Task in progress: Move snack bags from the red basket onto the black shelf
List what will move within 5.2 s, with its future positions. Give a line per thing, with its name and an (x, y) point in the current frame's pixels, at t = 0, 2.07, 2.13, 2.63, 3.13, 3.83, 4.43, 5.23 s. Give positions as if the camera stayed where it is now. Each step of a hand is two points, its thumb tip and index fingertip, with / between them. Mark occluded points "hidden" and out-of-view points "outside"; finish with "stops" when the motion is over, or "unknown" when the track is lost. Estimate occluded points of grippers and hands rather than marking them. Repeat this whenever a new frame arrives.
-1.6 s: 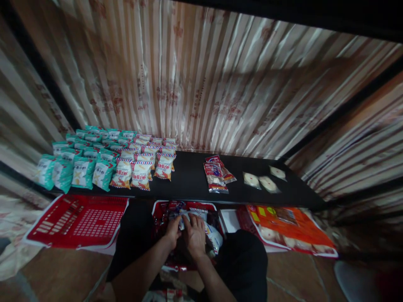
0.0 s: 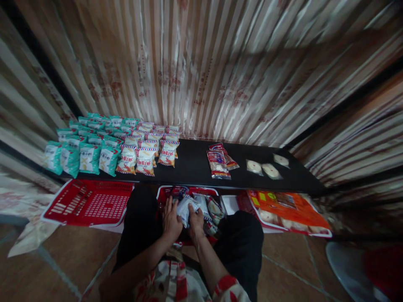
white and red snack bag with striped edges: (188, 209) (176, 207) (176, 207) (179, 204) (181, 200) (176, 184) (175, 175) (169, 162)
left hand: (176, 218)/(177, 201) (176, 205)/(179, 203) (177, 204)/(178, 203) (180, 196)/(179, 196) (181, 200)/(180, 192) (172, 190)/(172, 184) (169, 180)/(169, 177) (164, 183)/(162, 170)
right hand: (191, 204)/(192, 205) (183, 204)/(184, 202) (183, 204)/(183, 202) (189, 195)/(180, 197) unknown

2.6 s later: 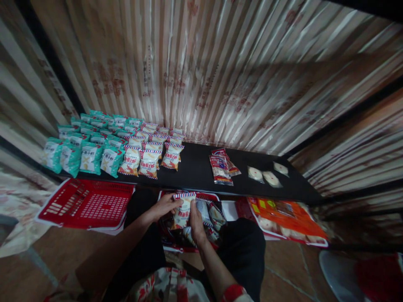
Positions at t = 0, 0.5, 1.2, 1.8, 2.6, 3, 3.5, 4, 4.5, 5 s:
white and red snack bag with striped edges: (183, 210) (184, 205) (179, 189) (179, 179) (173, 165) stops
left hand: (185, 202)/(183, 202) (185, 206)/(183, 197) (176, 194)/(175, 189) (173, 184)/(172, 181) (167, 186)/(165, 174) stops

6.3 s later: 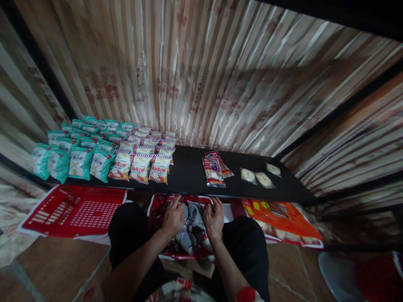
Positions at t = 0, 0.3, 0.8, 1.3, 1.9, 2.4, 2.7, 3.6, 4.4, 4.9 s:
white and red snack bag with striped edges: hidden (208, 219) (204, 218) (198, 221) (195, 214) (195, 218) (195, 218) (195, 223) (193, 205) (194, 192)
left hand: (180, 212)/(185, 205) (197, 227)/(201, 227) unknown
right hand: (210, 205)/(211, 199) (210, 217)/(213, 212) (205, 222)/(205, 215) (196, 232)/(194, 216) unknown

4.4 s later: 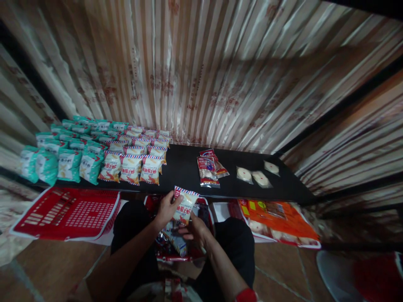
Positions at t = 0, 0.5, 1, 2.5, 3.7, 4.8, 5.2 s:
white and red snack bag with striped edges: (184, 206) (184, 193) (185, 177) (183, 144) (178, 141) (176, 144) (176, 144)
left hand: (182, 198)/(180, 198) (182, 183)/(180, 187) (181, 170)/(181, 172) (179, 155)/(178, 149) (176, 154)/(176, 147) (178, 165)/(179, 162) (182, 179)/(185, 179)
right hand: (188, 208)/(184, 215) (186, 198)/(183, 194) (186, 178)/(185, 179) (184, 147)/(184, 149) (180, 146)/(182, 142) (184, 162)/(182, 160) (187, 176)/(184, 173)

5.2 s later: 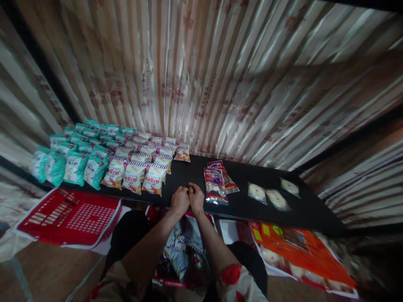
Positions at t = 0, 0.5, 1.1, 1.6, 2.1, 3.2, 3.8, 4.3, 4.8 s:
white and red snack bag with striped edges: hidden hidden (194, 229) (192, 230) (191, 231) (186, 232) (187, 234) (186, 230) (185, 224)
left hand: (185, 192)/(189, 192) (192, 224)/(196, 222) (193, 248)/(197, 235) (191, 253)/(195, 229) (187, 243)/(194, 227) (191, 238)/(191, 226) (188, 226)/(188, 218) (187, 214)/(187, 217) (182, 212)/(183, 218)
right hand: (191, 188)/(188, 185) (199, 220)/(193, 214) (200, 238)/(198, 232) (198, 234)/(198, 229) (197, 240)/(193, 223) (189, 237)/(187, 228) (192, 236)/(189, 232) (193, 230)/(188, 228) (190, 225)/(186, 224)

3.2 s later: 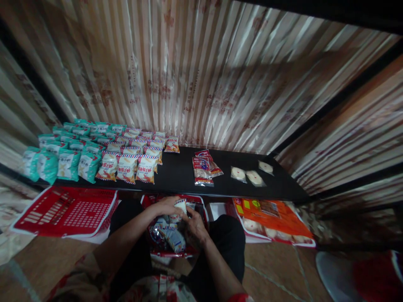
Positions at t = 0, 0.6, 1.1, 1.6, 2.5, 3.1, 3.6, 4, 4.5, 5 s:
white and red snack bag with striped edges: (178, 210) (178, 211) (177, 207) (176, 203) (174, 193) (176, 182) (177, 173) (177, 166) (177, 161) (176, 155)
left hand: (182, 214)/(182, 206) (179, 204)/(179, 200) (177, 194)/(178, 198) (173, 193)/(175, 200) (172, 193)/(172, 193) (173, 184)/(172, 183) (172, 177)/(170, 175) (171, 173)/(169, 168) (171, 172)/(170, 165) (172, 167)/(170, 160)
right hand: (180, 212)/(178, 207) (183, 210)/(180, 209) (182, 206)/(180, 207) (180, 203)/(178, 204) (179, 194)/(176, 195) (178, 186)/(178, 187) (178, 177)/(178, 179) (178, 171)/(178, 174) (178, 166)/(178, 168) (177, 159)/(177, 161)

